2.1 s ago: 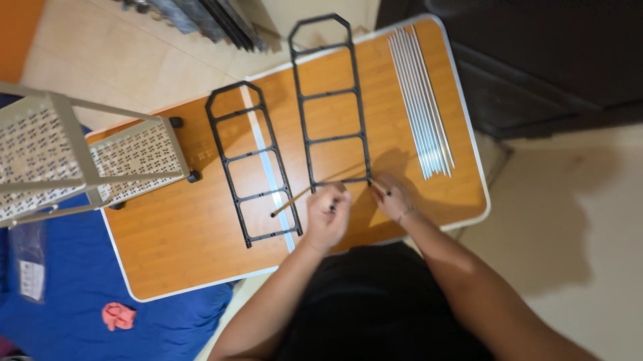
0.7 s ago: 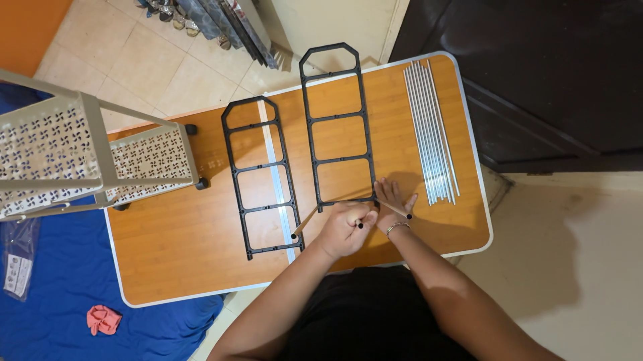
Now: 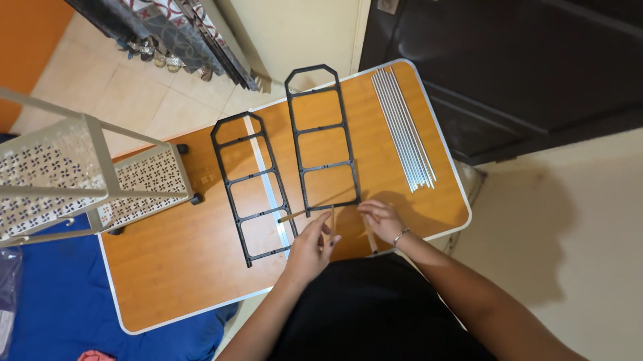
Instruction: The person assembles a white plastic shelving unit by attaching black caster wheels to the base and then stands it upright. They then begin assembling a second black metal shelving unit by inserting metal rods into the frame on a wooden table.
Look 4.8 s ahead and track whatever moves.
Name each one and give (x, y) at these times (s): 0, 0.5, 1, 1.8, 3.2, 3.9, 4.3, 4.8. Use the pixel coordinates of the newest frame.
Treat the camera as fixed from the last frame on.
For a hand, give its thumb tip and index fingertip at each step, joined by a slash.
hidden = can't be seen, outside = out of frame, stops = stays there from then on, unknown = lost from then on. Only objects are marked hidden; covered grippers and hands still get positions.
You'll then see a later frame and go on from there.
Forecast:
black plastic ladder frame: (323, 138) (326, 157) (331, 154) (330, 151) (343, 147) stops
silver metal rod: (333, 226) (324, 228) (375, 231) stops
silver metal rod: hidden hidden hidden hidden (399, 126) (389, 130) (387, 124) (341, 111)
left hand: (339, 239)/(329, 211) (330, 230)/(326, 225) (328, 243)/(320, 226) (313, 225)/(310, 221) (390, 137)/(399, 126) (392, 123)/(388, 119) (388, 111)/(385, 112) (330, 103)/(324, 93)
right hand: (365, 213)/(358, 210) (358, 222)/(355, 220) (388, 212)/(387, 202) (382, 235)/(381, 218) (411, 205)/(402, 183) (396, 199)/(397, 179) stops

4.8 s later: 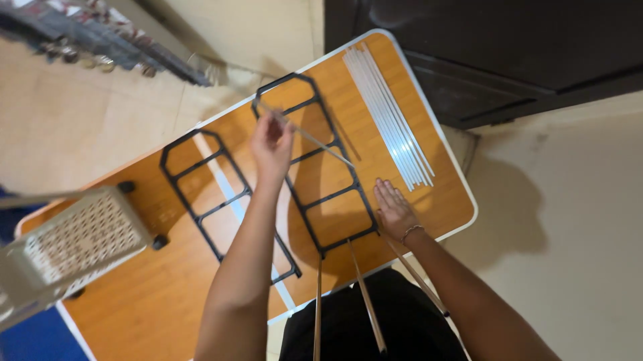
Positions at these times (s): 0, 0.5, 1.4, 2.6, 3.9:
silver metal rod: (303, 133) (240, 242) (247, 233) (287, 234) (280, 231)
left hand: (289, 123)/(279, 111) (258, 234)/(255, 231) (265, 229)/(260, 227) (290, 231)/(292, 230) (291, 233)/(278, 217)
right hand: (380, 210)/(377, 186) (383, 220)/(375, 195) (397, 230)/(364, 210) (390, 227)/(366, 211) (386, 224)/(367, 208)

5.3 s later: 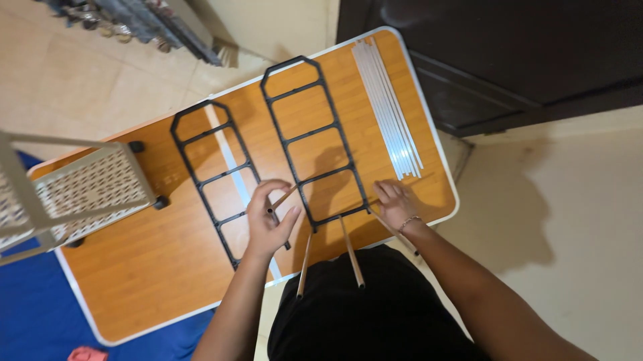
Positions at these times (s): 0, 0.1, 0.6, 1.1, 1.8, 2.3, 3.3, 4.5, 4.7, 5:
black plastic ladder frame: (315, 140) (315, 140) (315, 140) (311, 139) (309, 136) (309, 137) (310, 140) (299, 124) stops
silver metal rod: (351, 251) (351, 251) (351, 251) (351, 251) (351, 251) (351, 251) (351, 251) (325, 224) (330, 237) (323, 227)
silver metal rod: (283, 199) (283, 199) (283, 199) (283, 199) (283, 199) (283, 199) (283, 199) (255, 173) (257, 172) (253, 168)
silver metal rod: hidden hidden (369, 106) (367, 106) (432, 107) (430, 158) (388, 155) (352, 134) (343, 131) (357, 135)
left hand: (298, 207)/(286, 188) (287, 210)/(276, 183) (274, 212)/(268, 184) (288, 189)/(291, 173) (290, 189)/(291, 170) (294, 192)/(291, 170) (296, 196)/(291, 171) (284, 179)/(278, 151) (285, 179)/(278, 151) (286, 163)/(277, 152)
right hand: (379, 202)/(374, 182) (382, 187)/(379, 176) (381, 153)/(385, 151) (384, 154)/(389, 154) (370, 153)/(367, 151) (371, 167)/(367, 162) (356, 169)/(358, 170) (334, 136)/(346, 154) (325, 143)/(329, 146) (338, 133)/(341, 148)

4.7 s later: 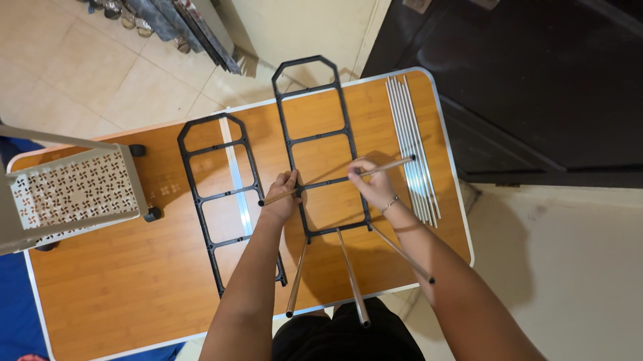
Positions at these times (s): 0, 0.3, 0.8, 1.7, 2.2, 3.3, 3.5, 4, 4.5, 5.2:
silver metal rod: (280, 196) (282, 194) (293, 195) (285, 202) stops
silver metal rod: hidden hidden hidden (397, 140) (397, 140) (398, 113) (401, 92) (489, 105) (493, 101) (506, 97)
left hand: (297, 200)/(294, 170) (302, 184)/(293, 170) (301, 198)/(300, 169) (296, 181)/(292, 178) (299, 194)/(290, 171) (299, 168)/(293, 153) (288, 176)/(281, 164) (261, 208)/(255, 195) (245, 227)/(239, 213) (288, 192)/(285, 171)
right hand: (350, 171)/(352, 174) (363, 162)/(363, 177) (363, 161)/(369, 180) (409, 188)/(413, 188) (404, 189)/(409, 192) (396, 183)/(400, 178) (396, 179)/(400, 173) (425, 170)/(424, 168) (435, 161)/(437, 155) (410, 155)/(409, 149)

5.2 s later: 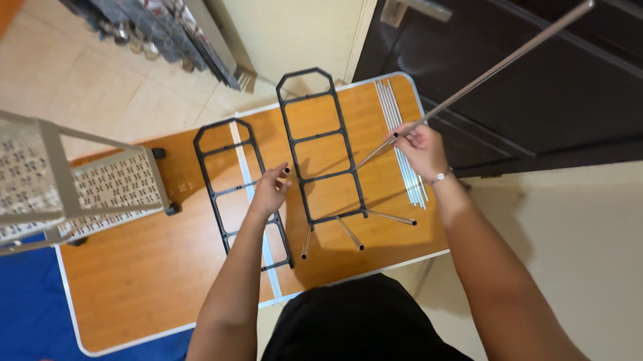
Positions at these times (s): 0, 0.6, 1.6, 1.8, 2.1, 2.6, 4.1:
silver metal rod: (350, 233) (350, 233) (350, 233) (350, 233) (350, 233) (350, 233) (402, 209)
silver metal rod: (294, 175) (294, 175) (294, 175) (294, 175) (294, 175) (294, 175) (320, 193)
silver metal rod: (376, 151) (376, 151) (376, 151) (376, 151) (376, 151) (376, 151) (393, 129)
silver metal rod: (477, 82) (390, 104) (409, 98) (407, 94) (390, 102) (375, 113) (346, 92)
left hand: (290, 182)/(286, 163) (288, 194)/(283, 181) (299, 185)/(299, 181) (301, 186)/(299, 178) (300, 187)/(298, 167) (300, 188)/(298, 167) (306, 189)/(310, 179)
right hand: (398, 139)/(397, 133) (347, 147)/(340, 145) (358, 125)/(353, 123) (356, 123)/(354, 119) (352, 125)/(349, 124) (345, 128)/(344, 128) (345, 236)/(373, 209)

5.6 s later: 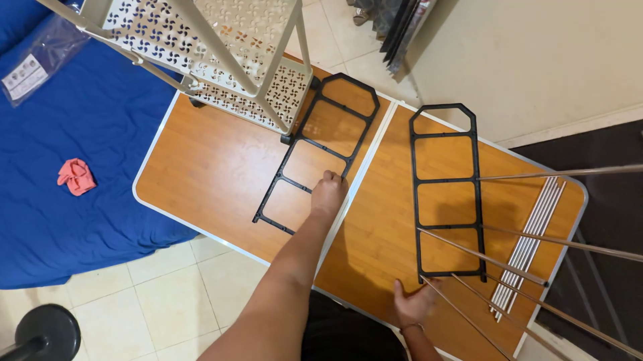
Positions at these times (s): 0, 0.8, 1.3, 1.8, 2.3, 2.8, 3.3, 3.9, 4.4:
black plastic ladder frame: (447, 191) (447, 186) (427, 195) (438, 201) (440, 206) (431, 209) (429, 202) (445, 205) (437, 211)
silver metal rod: (510, 319) (526, 341) (550, 313) (542, 328) (559, 330) (574, 304) (576, 262) (570, 250) (563, 251)
silver metal rod: (482, 257) (452, 263) (491, 323) (417, 282) (428, 283) (448, 288) (460, 260) (461, 248) (456, 248)
silver metal rod: (565, 243) (576, 248) (537, 218) (518, 215) (516, 207) (512, 200) (514, 167) (514, 163) (506, 163)
silver metal rod: (563, 173) (565, 168) (494, 156) (479, 153) (470, 151) (453, 162) (455, 142) (466, 141) (458, 145)
silver metal rod: hidden (537, 254) (537, 254) (558, 252) (548, 246) (545, 241) (531, 239) (531, 242) (528, 243)
left hand: (343, 181)/(339, 182) (406, 155)/(422, 138) (378, 191)/(386, 178) (380, 197)/(386, 183) (384, 201)/(386, 185) (377, 216)/(372, 199) (379, 214)/(371, 199) (382, 227)/(381, 208) (362, 274)/(362, 253)
right hand: (399, 279)/(442, 276) (421, 272)/(463, 275) (451, 280)/(475, 271) (515, 313)/(543, 311) (540, 292)/(550, 285) (519, 290)/(531, 280) (502, 291)/(526, 280) (501, 293)/(515, 291) (519, 298)/(522, 293)

